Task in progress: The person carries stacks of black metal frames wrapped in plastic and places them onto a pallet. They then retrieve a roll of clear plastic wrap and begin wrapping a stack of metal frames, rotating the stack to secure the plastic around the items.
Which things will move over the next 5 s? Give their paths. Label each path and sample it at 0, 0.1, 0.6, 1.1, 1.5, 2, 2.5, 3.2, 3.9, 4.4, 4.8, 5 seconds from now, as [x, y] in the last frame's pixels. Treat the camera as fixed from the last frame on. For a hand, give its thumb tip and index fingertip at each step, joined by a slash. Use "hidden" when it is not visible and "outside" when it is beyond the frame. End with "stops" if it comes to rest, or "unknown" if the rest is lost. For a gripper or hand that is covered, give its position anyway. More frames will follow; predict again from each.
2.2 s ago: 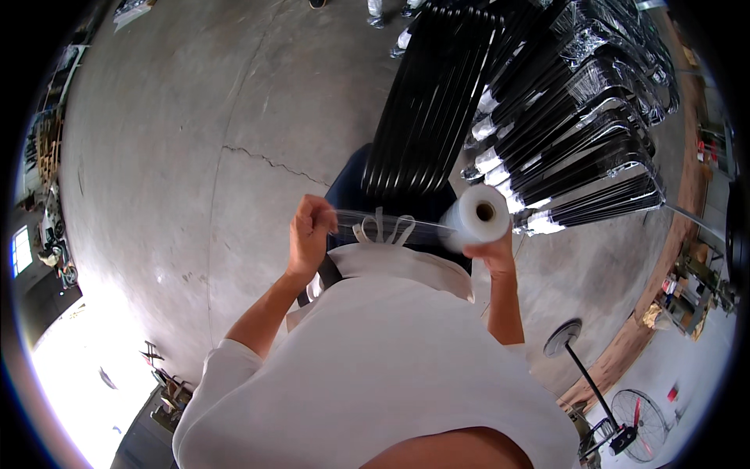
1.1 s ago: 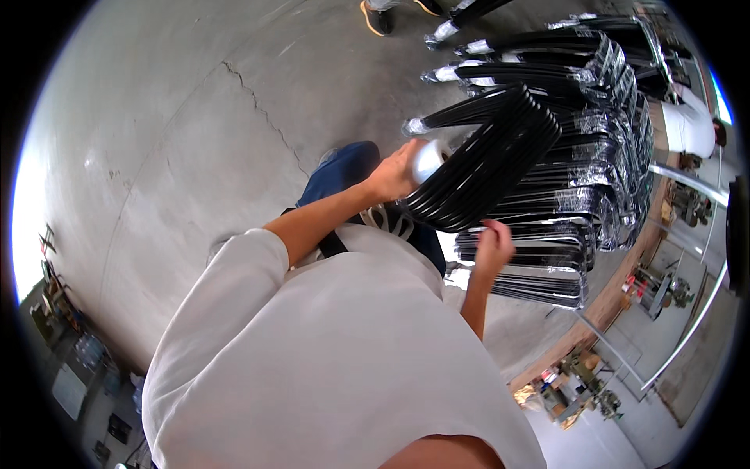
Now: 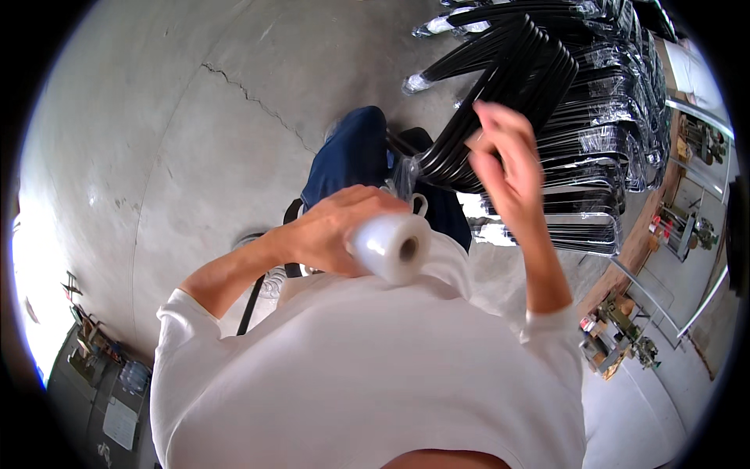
roll of clear plastic wrap: [389, 246] [418, 243] [461, 231] [495, 139] [395, 101] [348, 120] [468, 138] hidden hidden [370, 54] [437, 25] [499, 47]
stack of black metal frames: [498, 108] [498, 108] [478, 116] [506, 106] [525, 83] [525, 83] [525, 83] [510, 69] [416, 45] [454, 40] [474, 32] [508, 21]
left hand: [372, 271]/[407, 209] [397, 272]/[430, 205] [438, 119]/[499, 159] [454, 113]/[497, 162] [413, 78]/[476, 56] [364, 138]/[342, 89] [459, 68]/[442, 81] [524, 90]/[517, 91] [382, 61]/[385, 74] [376, 65]/[365, 63] [453, 26]/[407, 22] [512, 82]/[456, 41]
right hand: [454, 178]/[460, 160] [470, 250]/[480, 206] [452, 249]/[475, 192] [499, 141]/[497, 114] [412, 103]/[391, 72] [402, 91]/[382, 86] [467, 181]/[472, 124] [461, 115]/[454, 98] [437, 60]/[414, 58] [430, 18]/[423, 10] outside [533, 47]/[501, 39]

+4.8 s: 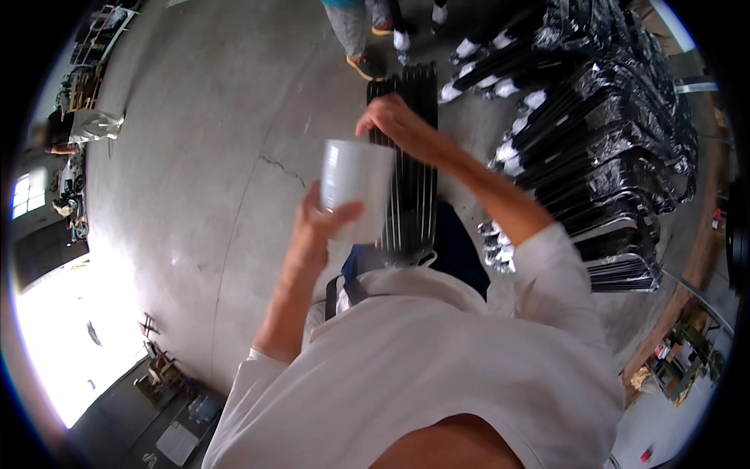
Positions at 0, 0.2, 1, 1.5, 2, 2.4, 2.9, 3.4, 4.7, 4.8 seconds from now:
roll of clear plastic wrap: [356, 190] [411, 182] [470, 193] [372, 180] [387, 171] [387, 126] [459, 129] hidden [481, 60] [519, 78]
stack of black metal frames: [404, 162] [411, 155] [441, 166] [443, 156] [455, 127] [455, 127] [455, 127] [460, 135] [467, 157] [469, 150]
left hand: [353, 203]/[345, 185] [422, 214]/[386, 183] [433, 125]/[485, 134] [445, 130]/[472, 138] [375, 132]/[354, 101] [394, 130]/[367, 129] [443, 83]/[440, 84] [485, 75]/[484, 87] [479, 58]/[484, 74] [485, 69]/[489, 86]
right hand: [373, 138]/[368, 143] [422, 183]/[421, 165] [488, 197]/[469, 181] [413, 168]/[399, 165] [384, 161]/[371, 157] [468, 150]/[457, 143] [461, 111]/[455, 111] [472, 153]/[464, 154] [512, 49]/[481, 67] [543, 73]/[518, 84]

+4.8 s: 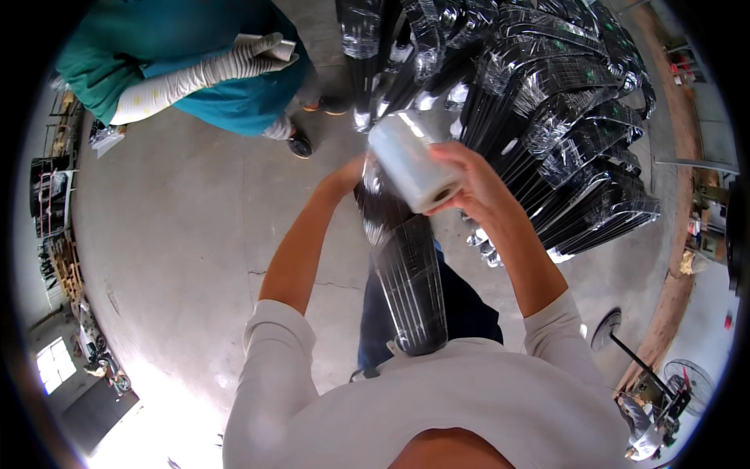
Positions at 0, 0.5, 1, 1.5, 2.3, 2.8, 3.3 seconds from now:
roll of clear plastic wrap: [415, 162] [342, 194] [291, 220] [326, 130] [365, 248] [313, 182] [357, 122]
left hand: [384, 147]/[400, 154] [334, 198]/[336, 193] [290, 217]/[299, 213] [317, 133]/[331, 144] [353, 220]/[340, 227] [302, 157]/[323, 165] [351, 129]/[368, 139]
right hand: [434, 151]/[419, 159] [394, 223]/[391, 229] [379, 167]/[380, 173] [311, 103]/[318, 123] [379, 240]/[363, 249] [398, 138]/[406, 153] [328, 104]/[340, 117]

